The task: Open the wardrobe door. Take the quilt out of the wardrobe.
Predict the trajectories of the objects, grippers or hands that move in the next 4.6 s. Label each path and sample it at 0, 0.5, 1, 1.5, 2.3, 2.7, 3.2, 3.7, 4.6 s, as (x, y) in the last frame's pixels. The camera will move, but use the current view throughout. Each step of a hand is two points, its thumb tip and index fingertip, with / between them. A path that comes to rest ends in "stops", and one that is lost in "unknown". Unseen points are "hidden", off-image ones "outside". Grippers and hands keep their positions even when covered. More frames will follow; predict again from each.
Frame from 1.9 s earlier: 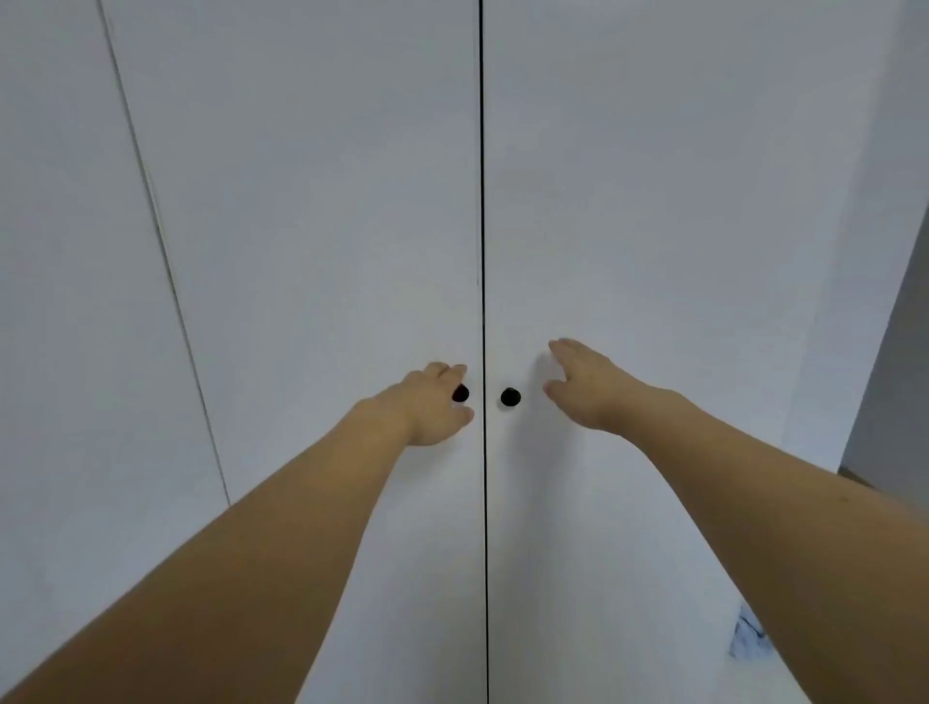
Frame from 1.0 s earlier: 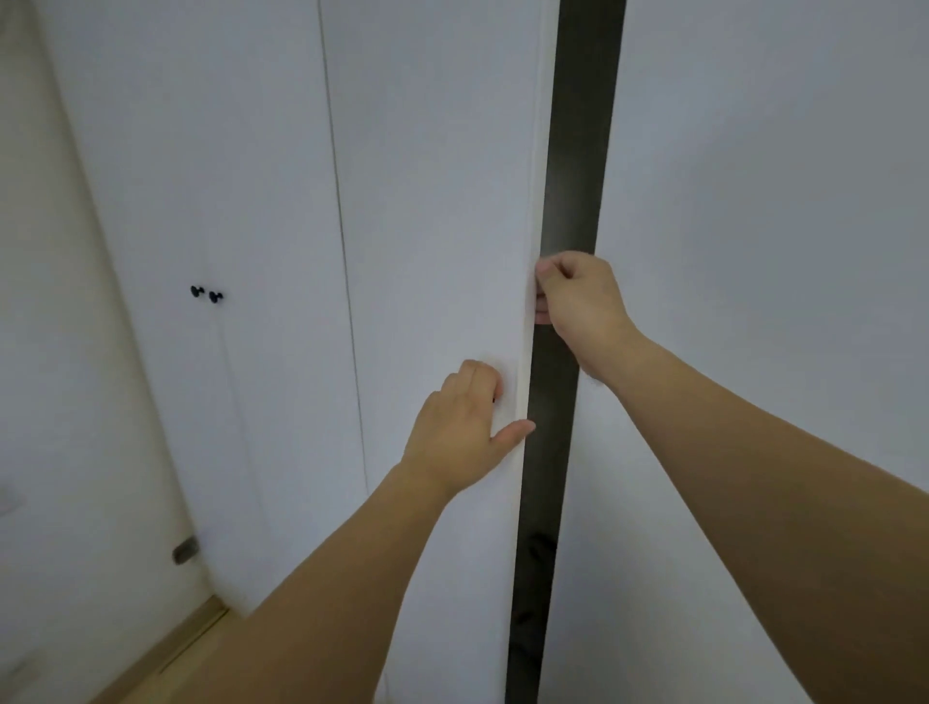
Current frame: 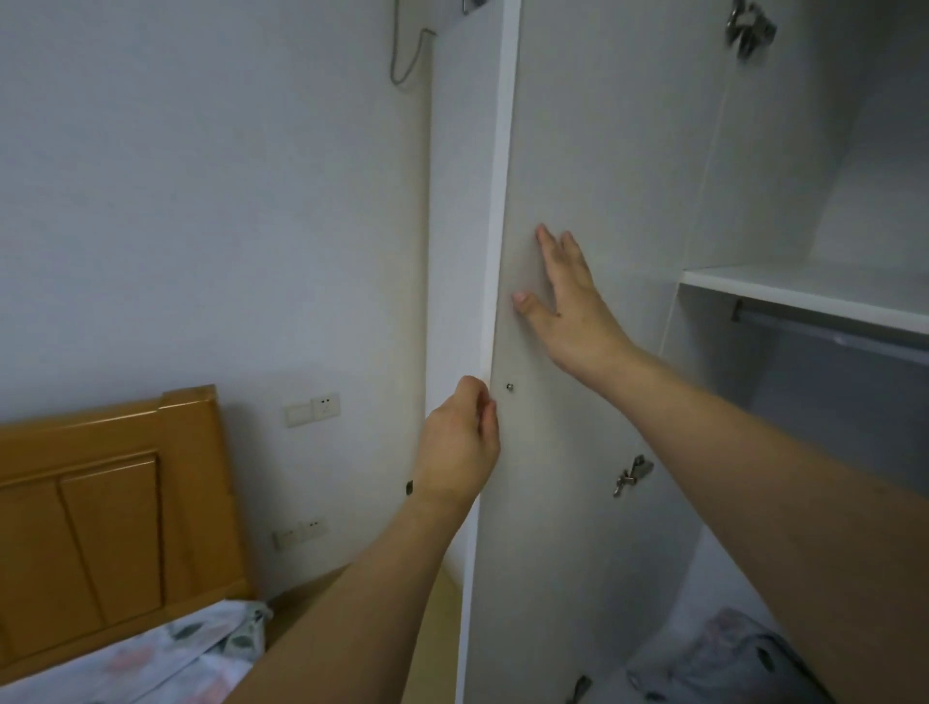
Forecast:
white wardrobe door with black knob: (581, 392) (549, 376) (600, 527) stops
left hand: (485, 400)/(484, 407) (475, 388)/(474, 362) (870, 421)/(844, 369) outside outside unknown
right hand: (518, 286)/(543, 226) (559, 279)/(577, 229) outside outside outside unknown

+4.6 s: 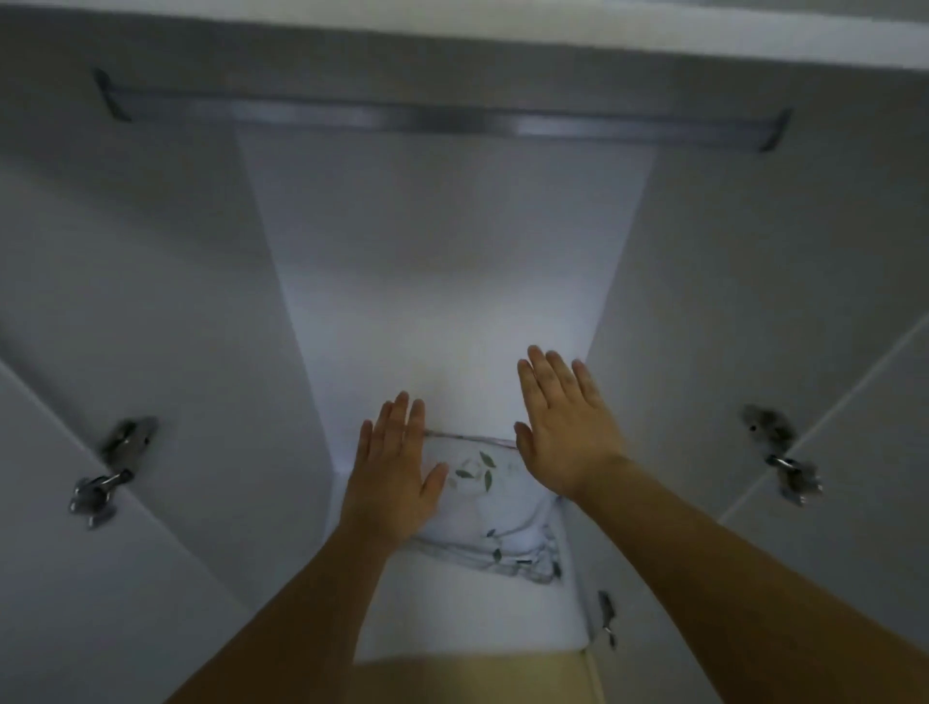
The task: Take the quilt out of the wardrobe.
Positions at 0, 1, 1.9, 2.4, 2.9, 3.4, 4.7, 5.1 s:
white wardrobe door with black knob: (87, 581) (87, 581) (87, 581) (87, 581) (87, 581) (87, 581) (215, 399) (231, 326)
white floral pillow-like quilt: (472, 505) (452, 490) (445, 525) (447, 548) outside outside (585, 700) (560, 677)
left hand: (446, 458)/(417, 397) (436, 449)/(441, 431) (427, 500)/(425, 497) (405, 510)/(402, 515) (366, 589)/(370, 578) outside (469, 583)/(392, 536) (461, 501)/(418, 437)
right hand: (513, 413)/(525, 351) (472, 456)/(477, 437) (461, 506)/(465, 498) (456, 514)/(449, 502) (422, 593)/(430, 595) (277, 690)/(282, 647) (545, 561)/(548, 525) (543, 541)/(550, 493)

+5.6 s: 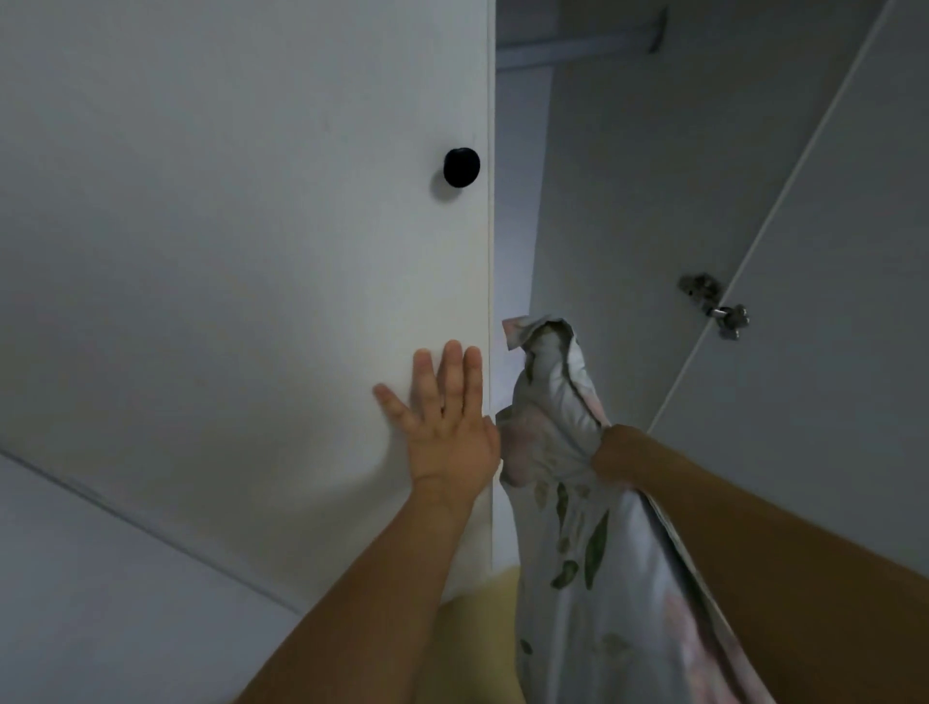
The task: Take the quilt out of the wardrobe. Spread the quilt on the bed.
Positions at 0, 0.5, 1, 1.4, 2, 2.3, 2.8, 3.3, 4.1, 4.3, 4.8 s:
white wardrobe door with black knob: (261, 261) (474, 458) (474, 458) (474, 458) (474, 458) (474, 458) (474, 458) (474, 458) hidden hidden hidden
white wardrobe door with black knob: (827, 377) (827, 377) (827, 377) outside (874, 285) (683, 231) (638, 205) (633, 178) hidden hidden hidden
white floral pillow-like quilt: (602, 559) outside outside outside outside outside (695, 640) (689, 685) outside outside hidden
left hand: (486, 415)/(462, 348) (757, 474)/(766, 388) outside outside (798, 536)/(835, 465) (602, 445)/(651, 365) (576, 366)/(617, 304) (650, 449)/(748, 378) outside unknown
right hand: (601, 460)/(609, 446) (842, 631)/(851, 606) outside outside outside (861, 658)/(861, 605) (723, 581)/(737, 546) (743, 607)/(763, 596) unknown

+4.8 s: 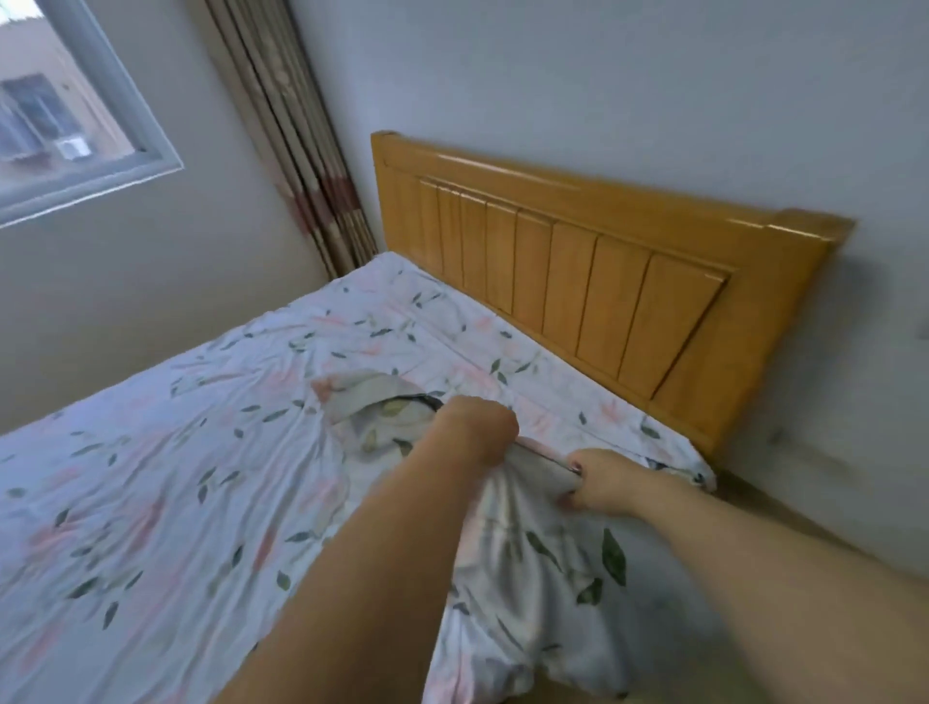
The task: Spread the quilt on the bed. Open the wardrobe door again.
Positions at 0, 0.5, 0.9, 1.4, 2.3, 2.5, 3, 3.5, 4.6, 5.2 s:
white wardrobe door with black knob: hidden hidden hidden hidden (827, 536) (827, 536) (827, 536) (827, 536) hidden outside
white floral pillow-like quilt: (515, 552) (539, 409) (540, 384) (558, 400) (570, 404) (577, 409) (592, 384) (592, 384) hidden hidden
left hand: (493, 443)/(493, 441) (520, 347)/(517, 341) (515, 342)/(512, 336) (532, 342)/(537, 347) (575, 416)/(571, 396) (583, 415)/(578, 398) (762, 435)/(759, 405) outside unknown
right hand: (554, 503)/(564, 495) (596, 420)/(596, 409) (570, 386)/(577, 381) (597, 399)/(617, 400) (636, 441)/(669, 454) (640, 449)/(671, 457) (819, 475)/(867, 466) outside unknown

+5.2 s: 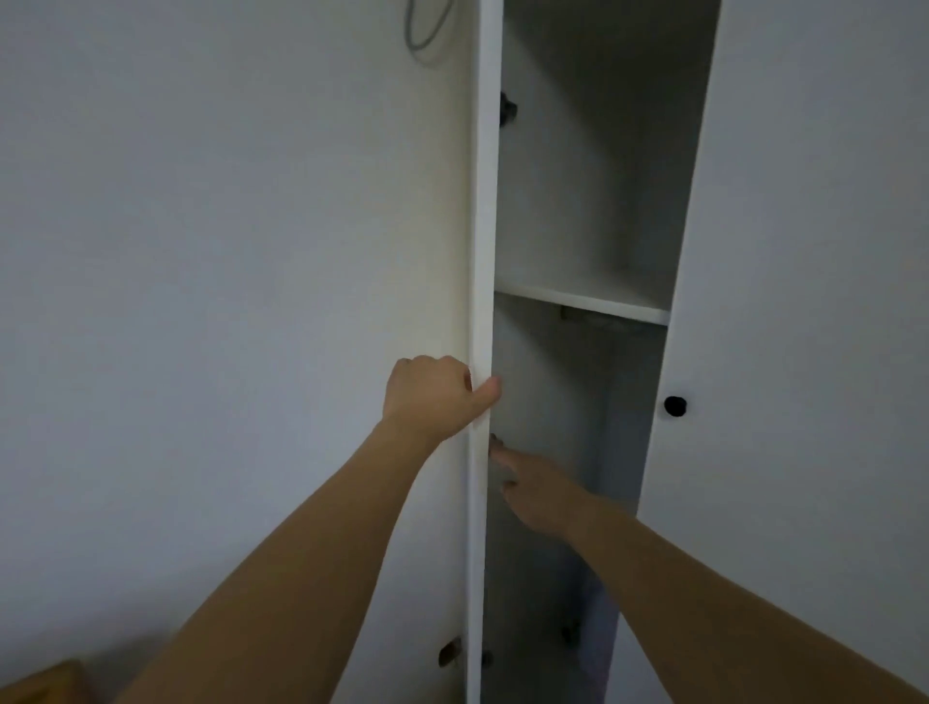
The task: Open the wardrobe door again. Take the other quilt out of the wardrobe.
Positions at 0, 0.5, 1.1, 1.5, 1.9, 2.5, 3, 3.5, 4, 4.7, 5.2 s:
white wardrobe door with black knob: (483, 334) (397, 346) (374, 336) (412, 294) stops
white wardrobe door with black knob: (798, 363) (798, 363) (798, 363) (798, 363) (798, 363) (818, 447) outside outside outside hidden outside
left hand: (498, 372)/(455, 407) (316, 355)/(306, 367) (278, 342)/(276, 354) (426, 333)/(410, 309) (622, 367)/(633, 355) (643, 397)/(653, 402) (592, 479)/(649, 485) outside/(886, 569) outside unknown
right hand: (501, 482)/(479, 436) (389, 464)/(365, 408) (361, 439)/(344, 389) (540, 328)/(538, 276) (670, 269)/(688, 191) (659, 250)/(649, 179) (684, 314)/(691, 207) (799, 355)/(859, 177) outside unknown

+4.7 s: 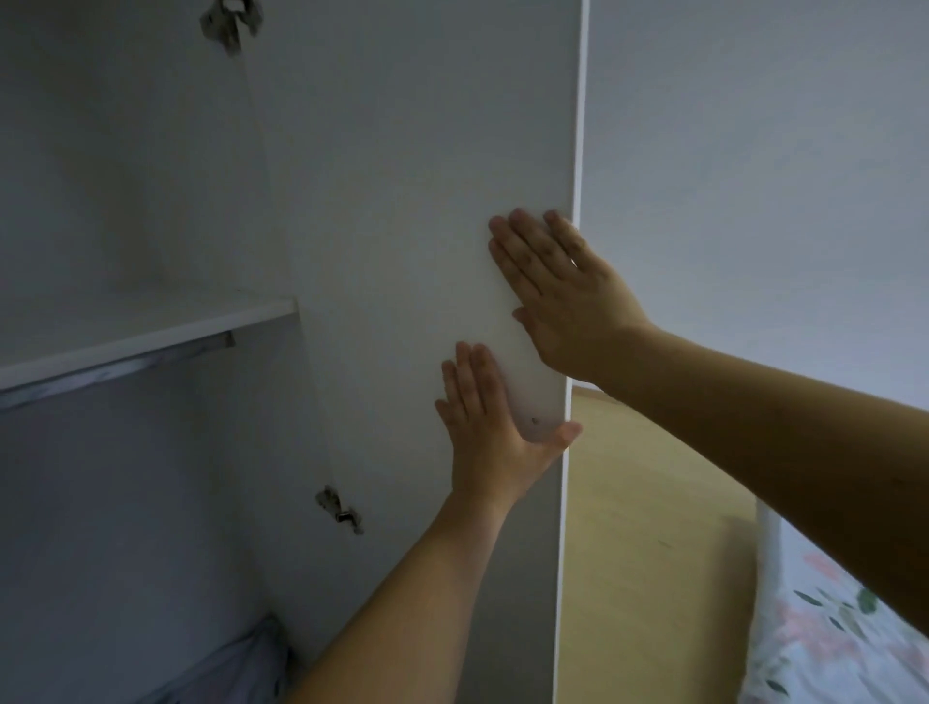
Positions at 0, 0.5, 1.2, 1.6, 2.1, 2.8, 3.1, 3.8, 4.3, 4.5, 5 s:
white wardrobe door with black knob: (428, 319) (442, 570) (442, 570) (442, 570) (442, 570) (442, 570) (442, 570) (442, 570) hidden hidden hidden
white floral pillow-like quilt: (232, 671) (232, 671) (232, 671) (232, 671) outside outside outside outside outside hidden hidden
left hand: (581, 423)/(477, 348) (273, 549)/(235, 487) outside outside outside outside outside outside outside unknown
right hand: (510, 300)/(496, 222) (276, 453)/(280, 384) (70, 699)/(67, 637) outside/(154, 673) outside/(154, 691) outside outside outside outside outside outside

